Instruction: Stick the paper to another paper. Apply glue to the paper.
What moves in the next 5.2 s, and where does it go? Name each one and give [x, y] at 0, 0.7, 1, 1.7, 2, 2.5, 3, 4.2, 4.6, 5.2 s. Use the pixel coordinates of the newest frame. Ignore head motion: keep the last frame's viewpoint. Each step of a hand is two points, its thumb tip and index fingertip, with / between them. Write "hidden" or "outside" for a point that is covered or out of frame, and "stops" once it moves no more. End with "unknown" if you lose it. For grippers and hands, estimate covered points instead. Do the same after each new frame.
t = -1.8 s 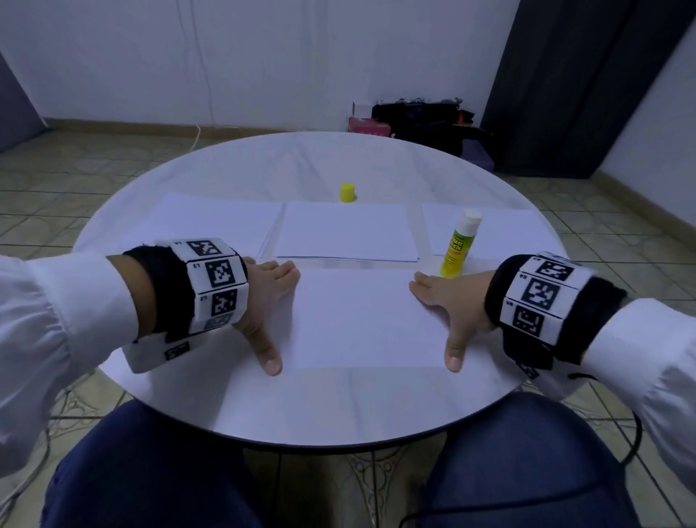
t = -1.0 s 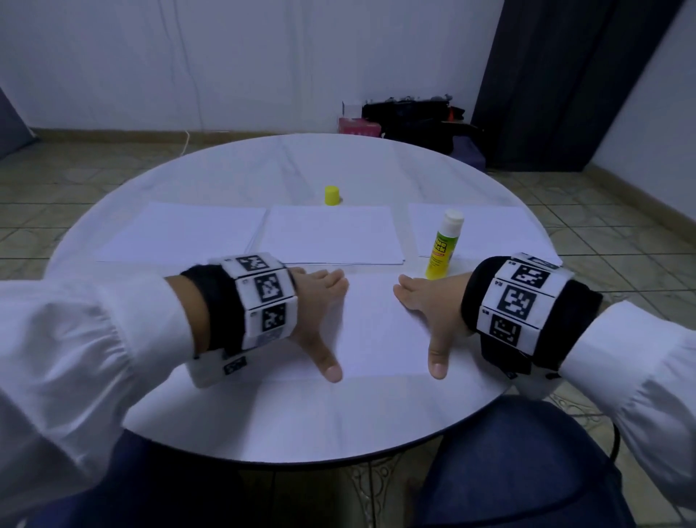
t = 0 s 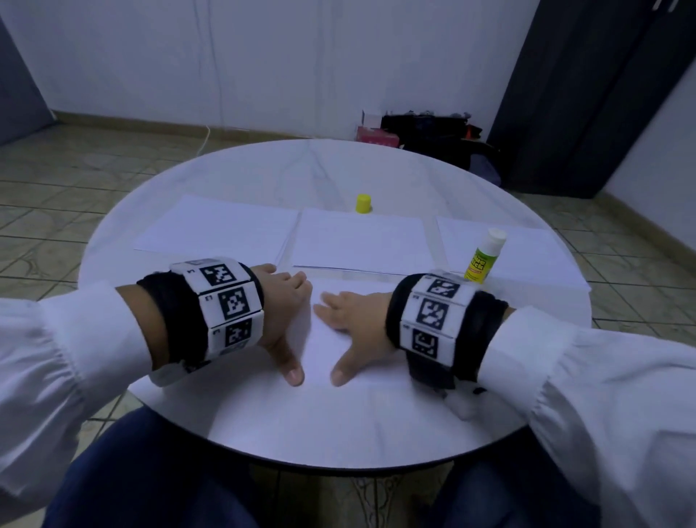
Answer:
glued pair of white sheets: [353, 327] [353, 327] [372, 331] [369, 270] [362, 224] [362, 231] [350, 236] stops
white paper sheet: [511, 251] [511, 251] [511, 251] [511, 251] [511, 251] [511, 251] [511, 251] [508, 247] [517, 241] [436, 273]
left hand: [297, 379]/[305, 278] [299, 380]/[304, 286] [334, 352]/[317, 265] [274, 291]/[299, 282] [300, 242]/[308, 223] [331, 272]/[310, 237] [333, 261]/[315, 251] [461, 263]/[444, 212] [471, 232]/[467, 183] [377, 248]/[390, 249]
right hand: [330, 375]/[316, 300] [464, 395]/[408, 288] [461, 393]/[406, 286] [417, 307]/[424, 285] [413, 243]/[414, 238] [399, 287]/[406, 271] [395, 280]/[404, 268] [515, 293]/[510, 282] [510, 291]/[515, 272] [474, 244]/[486, 258]

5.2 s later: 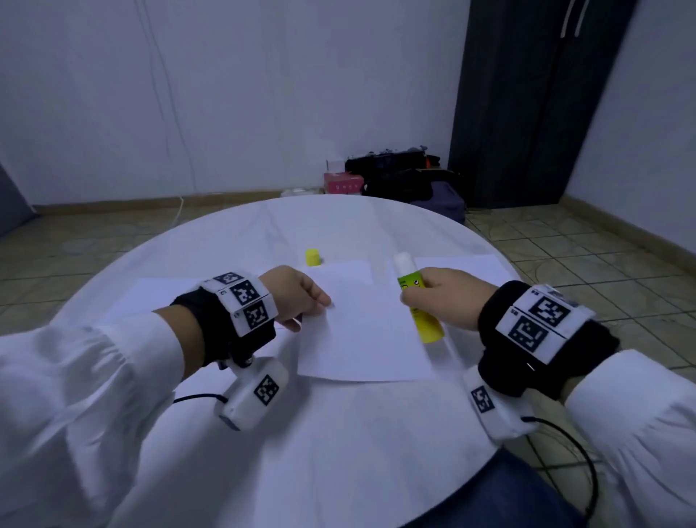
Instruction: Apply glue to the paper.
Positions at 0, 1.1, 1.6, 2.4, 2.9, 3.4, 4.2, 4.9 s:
yellow glue stick: [416, 297] [251, 325] [322, 317] [251, 347] [234, 387] [292, 406] [394, 315] [411, 379]
white paper sheet: [364, 329] [321, 392] stops
left hand: [316, 308]/[327, 307] [258, 447]/[273, 396] [255, 449]/[268, 387] [247, 460]/[250, 350] [259, 465]/[263, 362] [251, 467]/[250, 359] [245, 459]/[276, 353] [246, 458]/[274, 355]
right hand: [398, 293]/[414, 304] [239, 312]/[265, 315] [312, 310]/[332, 309] [236, 335]/[269, 332] [214, 380]/[246, 372] [271, 405]/[298, 390] [379, 302]/[405, 305] [395, 373]/[419, 373]

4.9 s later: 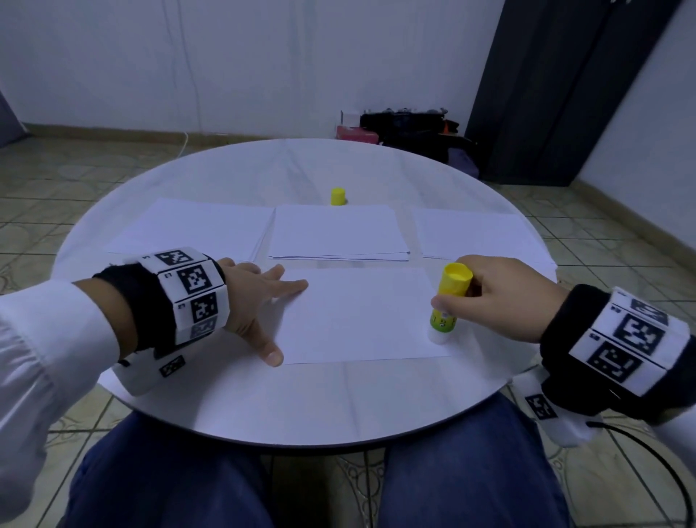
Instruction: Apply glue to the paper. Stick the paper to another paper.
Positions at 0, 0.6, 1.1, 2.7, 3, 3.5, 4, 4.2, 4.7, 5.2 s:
yellow glue stick: [448, 303] [466, 236] [463, 248] stops
white paper sheet: [194, 230] [194, 230] [194, 230] [185, 205] [227, 173] [356, 290] [359, 313] stops
left hand: [278, 363]/[303, 279] [276, 364]/[299, 277] [276, 349]/[290, 266] [156, 236]/[155, 240] [179, 214]/[180, 202] [292, 320]/[295, 307] [295, 338]/[295, 324] [296, 342]/[293, 326] [291, 349]/[293, 331] [292, 352]/[293, 332]
right hand: [432, 297]/[454, 301] [453, 248]/[458, 234] [461, 283]/[477, 276] [217, 221]/[229, 220] [288, 195]/[303, 205] [430, 317]/[448, 313] [432, 333]/[450, 327] [434, 334]/[449, 330] [431, 337]/[441, 333] [433, 337]/[442, 332]

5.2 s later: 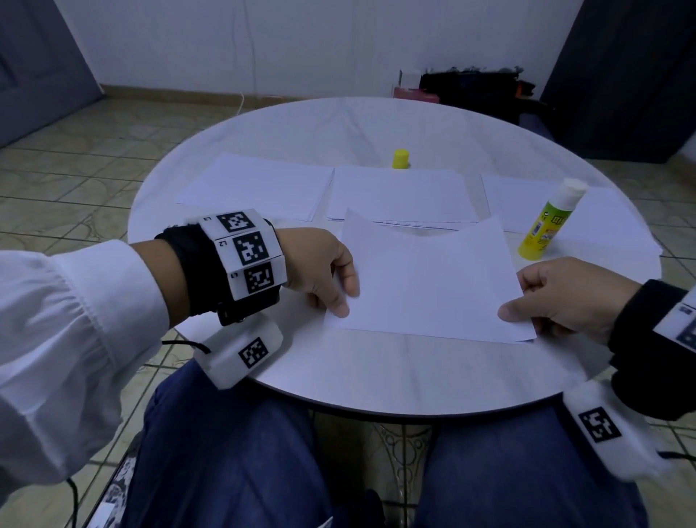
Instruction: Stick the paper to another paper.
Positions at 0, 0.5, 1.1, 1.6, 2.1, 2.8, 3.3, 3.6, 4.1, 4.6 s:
left hand: [351, 316]/[353, 296] [347, 315]/[352, 297] [348, 315]/[351, 299] [348, 312]/[354, 282] [399, 317]/[380, 263] [419, 335]/[424, 243] [335, 327]/[347, 233] stops
right hand: [503, 317]/[513, 313] [510, 318]/[522, 309] [508, 320]/[515, 306] [506, 320]/[511, 281] [508, 332]/[491, 262] [503, 332]/[490, 264] [509, 335]/[494, 293] [379, 335]/[350, 311] [386, 336]/[358, 247] [520, 344]/[473, 245]

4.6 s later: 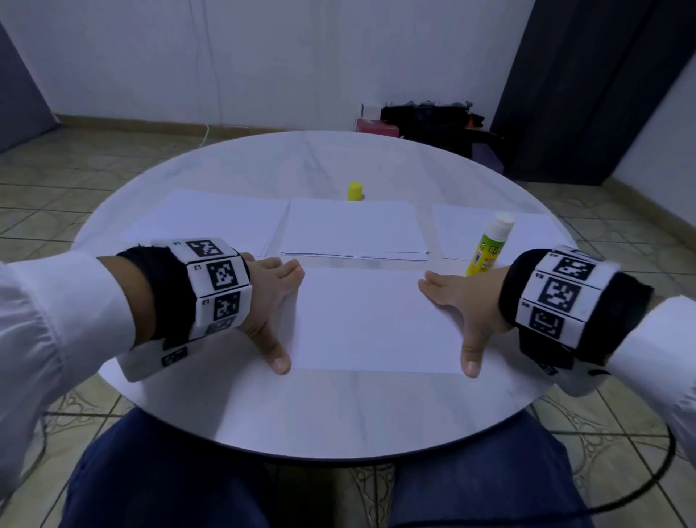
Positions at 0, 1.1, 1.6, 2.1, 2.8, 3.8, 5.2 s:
white paper sheet: hidden hidden hidden hidden hidden [355, 300] [351, 228]
white paper sheet: [372, 320] [372, 320] [372, 320] [372, 320] [372, 320] [352, 296] [352, 228]
left hand: [284, 369]/[299, 264] [354, 361]/[354, 263] [277, 367]/[295, 264] [280, 374]/[290, 282] [280, 365]/[301, 257] [264, 309]/[285, 288] [305, 255]/[291, 214]
right hand: [466, 372]/[422, 275] [467, 372]/[420, 272] [452, 387]/[374, 304] [294, 369]/[277, 319] [474, 373]/[418, 274] [435, 367]/[429, 314] [400, 242]/[411, 234]

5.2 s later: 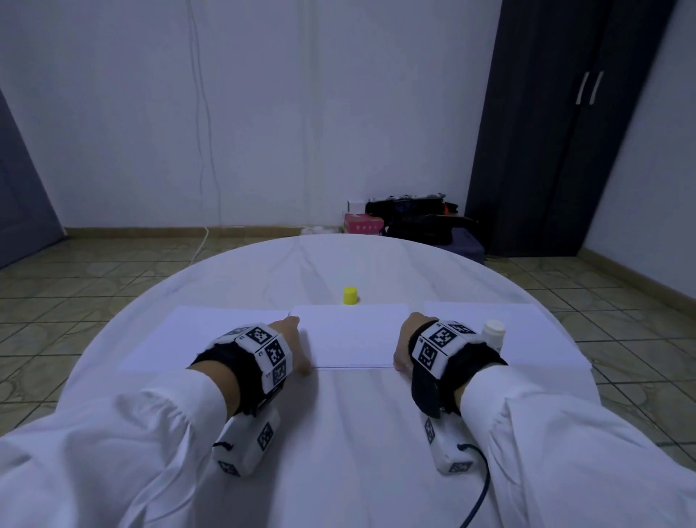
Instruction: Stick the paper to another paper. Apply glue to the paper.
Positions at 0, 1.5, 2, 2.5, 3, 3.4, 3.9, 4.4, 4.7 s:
yellow glue stick: [493, 336] [493, 336] [493, 336] [493, 336] [493, 336] [486, 359] [449, 350] [321, 355] [286, 371]
white paper sheet: [350, 335] hidden hidden hidden hidden [363, 342] stops
white paper sheet: [511, 332] [511, 332] [511, 332] [498, 318] [495, 317] [454, 337] [381, 448] [323, 460] [323, 460]

